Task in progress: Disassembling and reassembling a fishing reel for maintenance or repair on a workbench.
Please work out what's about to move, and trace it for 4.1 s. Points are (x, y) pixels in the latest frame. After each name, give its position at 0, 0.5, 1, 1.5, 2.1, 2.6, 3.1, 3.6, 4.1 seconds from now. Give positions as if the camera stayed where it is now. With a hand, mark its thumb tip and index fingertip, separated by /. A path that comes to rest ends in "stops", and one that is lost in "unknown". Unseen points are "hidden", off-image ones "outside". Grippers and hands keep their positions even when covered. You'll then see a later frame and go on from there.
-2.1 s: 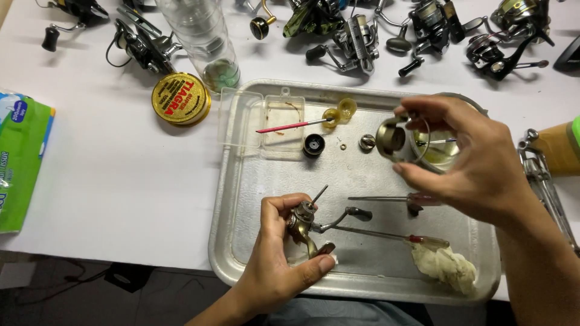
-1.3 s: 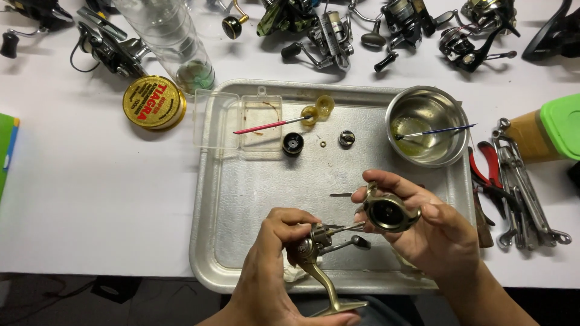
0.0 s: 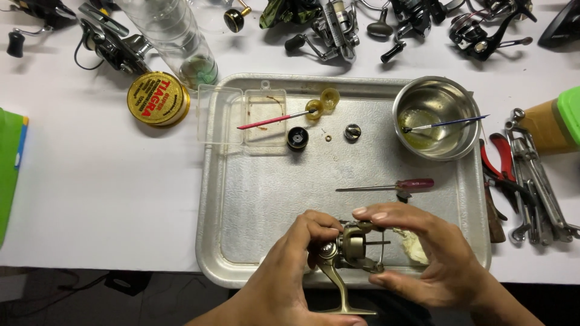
bronze spinning reel body with crank handle: (328, 251) (327, 239) (326, 236) (329, 238) (318, 243) (309, 244) (306, 237) (261, 196) (281, 144)
bronze reel rotor with wire bail: (357, 245) (355, 233) (346, 232) (349, 231) (338, 241) (333, 244) (334, 235) (284, 192) (305, 143)
left hand: (357, 325)/(337, 237) (361, 310)/(334, 226) (347, 294)/(322, 224) (349, 303)/(336, 213) (326, 265)/(328, 226) (311, 248)/(318, 228) (325, 250)/(325, 215) (278, 201)/(279, 182) (301, 135)/(308, 123)
right hand: (374, 280)/(375, 223) (369, 270)/(379, 200) (340, 276)/(371, 207) (367, 250)/(361, 210) (346, 251)/(338, 224) (332, 262)/(333, 230) (330, 257)/(326, 222) (358, 148)/(354, 141) (334, 137)/(337, 133)

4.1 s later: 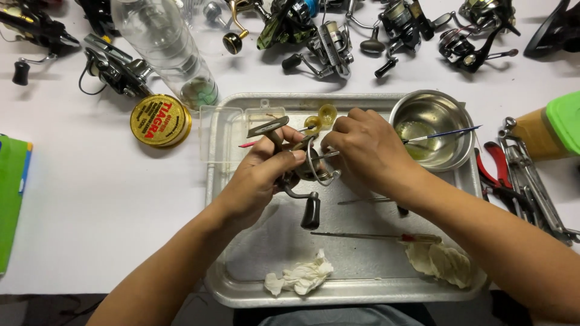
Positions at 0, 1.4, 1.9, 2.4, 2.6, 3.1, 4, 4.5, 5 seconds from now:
bronze spinning reel body with crank handle: (288, 163) (309, 184) (311, 184) (315, 186) (314, 189) (315, 191) (309, 190) stops
bronze reel rotor with wire bail: (311, 161) (329, 188) stops
left hand: (308, 154)/(313, 141) (321, 191)/(326, 175) (324, 190)/(321, 199) (328, 194)/(326, 194) (329, 195)/(325, 188) (328, 198)/(325, 185) (326, 198)/(324, 189) (327, 199)/(322, 184) (327, 199)/(324, 181)
right hand: (337, 151)/(340, 148) (358, 192)/(351, 185) (344, 192)/(342, 180) (342, 194)/(344, 184) stops

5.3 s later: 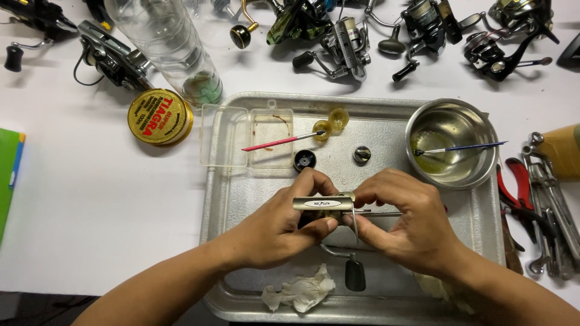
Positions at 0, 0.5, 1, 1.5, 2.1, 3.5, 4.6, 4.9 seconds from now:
bronze spinning reel body with crank handle: (315, 214) (316, 216) (315, 216) (314, 210) (304, 192) (319, 211) (308, 222) (309, 226)
bronze reel rotor with wire bail: (342, 211) (343, 211) (342, 211) (343, 207) (322, 202) (344, 215) (334, 226) (335, 230)
steel offset ring wrench: (550, 205) (550, 205) (550, 205) (550, 205) outside (429, 227) (400, 249) (404, 246)
left hand: (335, 222)/(332, 201) (337, 222)/(332, 201) (336, 224)/(332, 201) (332, 217)/(331, 198) (312, 205)/(314, 184) (332, 221)/(335, 196) (331, 236)/(333, 207) (328, 237)/(334, 212)
right hand: (345, 215)/(351, 204) (351, 214)/(353, 206) (349, 213)/(352, 207) (376, 191)/(378, 185) outside (425, 240)/(412, 224) (381, 253)/(381, 249) (385, 252)/(378, 244)

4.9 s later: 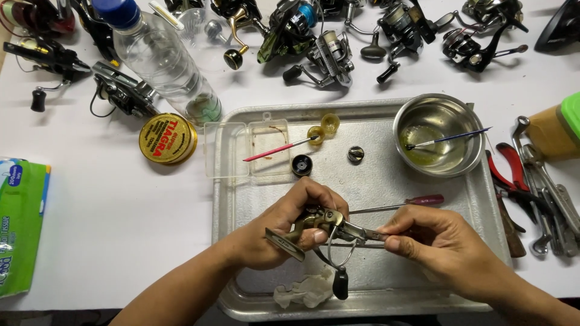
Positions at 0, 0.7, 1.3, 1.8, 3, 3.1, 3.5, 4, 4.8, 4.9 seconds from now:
bronze spinning reel body with crank handle: (306, 224) (302, 235) (306, 258) (303, 249) (298, 224) (299, 226) (298, 238) (297, 243) (297, 238) (294, 231)
bronze reel rotor with wire bail: (330, 225) (326, 244) (323, 271) (321, 261) (320, 232) (320, 235) (318, 247) (317, 254) (316, 247) (317, 236)
steel offset ring wrench: (406, 239) (404, 241) (402, 211) (401, 212) (396, 253) (398, 249) (402, 237) (401, 233) (408, 204) (409, 206)
left hand: (323, 231)/(328, 209) (319, 234)/(332, 224) (334, 254)/(332, 252) (326, 241)/(334, 242) (314, 220)/(323, 208) (313, 223)/(325, 212) (318, 232)/(332, 228) (320, 232)/(330, 235) (321, 226)/(328, 229) (314, 215)/(328, 214)
right hand: (385, 245)/(377, 238) (383, 251)/(378, 252) (375, 244)/(371, 235) (388, 236)/(380, 237) (371, 254)/(371, 254) (373, 253)/(372, 253) (379, 247)/(374, 241) (376, 250)/(374, 248) (383, 231)/(376, 221) (388, 223)/(378, 217)

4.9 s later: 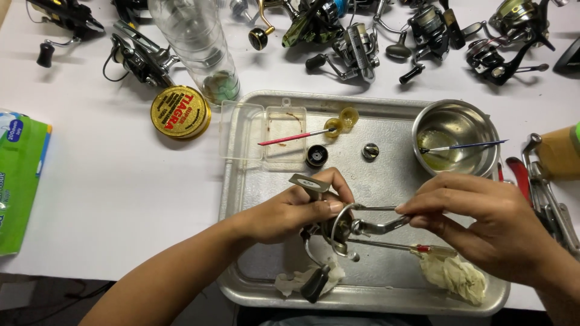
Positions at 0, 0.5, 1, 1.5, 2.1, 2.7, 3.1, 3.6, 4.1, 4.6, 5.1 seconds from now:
bronze spinning reel body with crank handle: (316, 220) (322, 203) (322, 204) (320, 210) (315, 236) (318, 207) (325, 185) (310, 202) (312, 225) (327, 234) (351, 215)
bronze reel rotor with wire bail: (339, 227) (347, 207) (348, 208) (343, 219) (334, 253) (340, 212) (346, 184) (330, 191) (326, 212) (336, 214) (358, 196)
steel offset ring wrench: (430, 208) (410, 230) (403, 240) (406, 235) (405, 224) (476, 200) (563, 194) (555, 191) (555, 192) (567, 193) (567, 193)
left hand: (340, 206)/(350, 207) (339, 200)/(350, 190) (341, 203)/(345, 190) (339, 210)/(348, 200) (344, 234)/(350, 239) (335, 199)/(345, 196) (339, 190)/(341, 174) (330, 192)/(317, 182) (327, 220)/(316, 204) (343, 231)/(314, 214) (327, 215)/(344, 232)
right hand: (411, 222)/(402, 215) (393, 229)/(385, 224) (387, 233)/(382, 228) (387, 233)/(379, 228) (387, 240)/(378, 237) (463, 222)/(448, 209) (558, 179)/(562, 169) (545, 176)/(544, 163) (548, 176)/(552, 161) (375, 246)/(372, 224) (393, 204)/(394, 196)

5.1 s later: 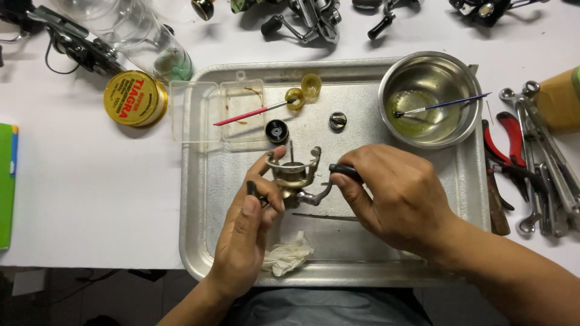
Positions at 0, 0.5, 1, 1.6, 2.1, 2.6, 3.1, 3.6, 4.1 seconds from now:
bronze spinning reel body with crank handle: (288, 194) (327, 188) (314, 199) (286, 207) (281, 206) (283, 207) stops
bronze reel rotor with wire bail: (292, 173) (327, 168) (312, 180) (289, 186) (284, 187) (287, 189) (283, 192) (284, 192) (288, 194)
small brass nut: hidden (325, 169) (311, 179) (289, 183) (286, 183) (289, 186) (284, 189) (286, 189) (289, 191)
left hand: (254, 197)/(281, 212) (304, 220)/(297, 187) (311, 244)/(325, 249) (289, 244)/(301, 265) (291, 240)/(296, 264) (293, 240)/(300, 266) (290, 242)/(298, 269) (293, 242)/(296, 267) (292, 246)/(298, 274)
right hand: (335, 178)/(343, 169) (380, 170)/(377, 170) (367, 163)/(365, 166) (343, 195)/(351, 186) (342, 198)/(354, 193) (345, 188)/(355, 185) (343, 188)/(349, 183) (347, 184)/(354, 183) (344, 192)/(350, 186)

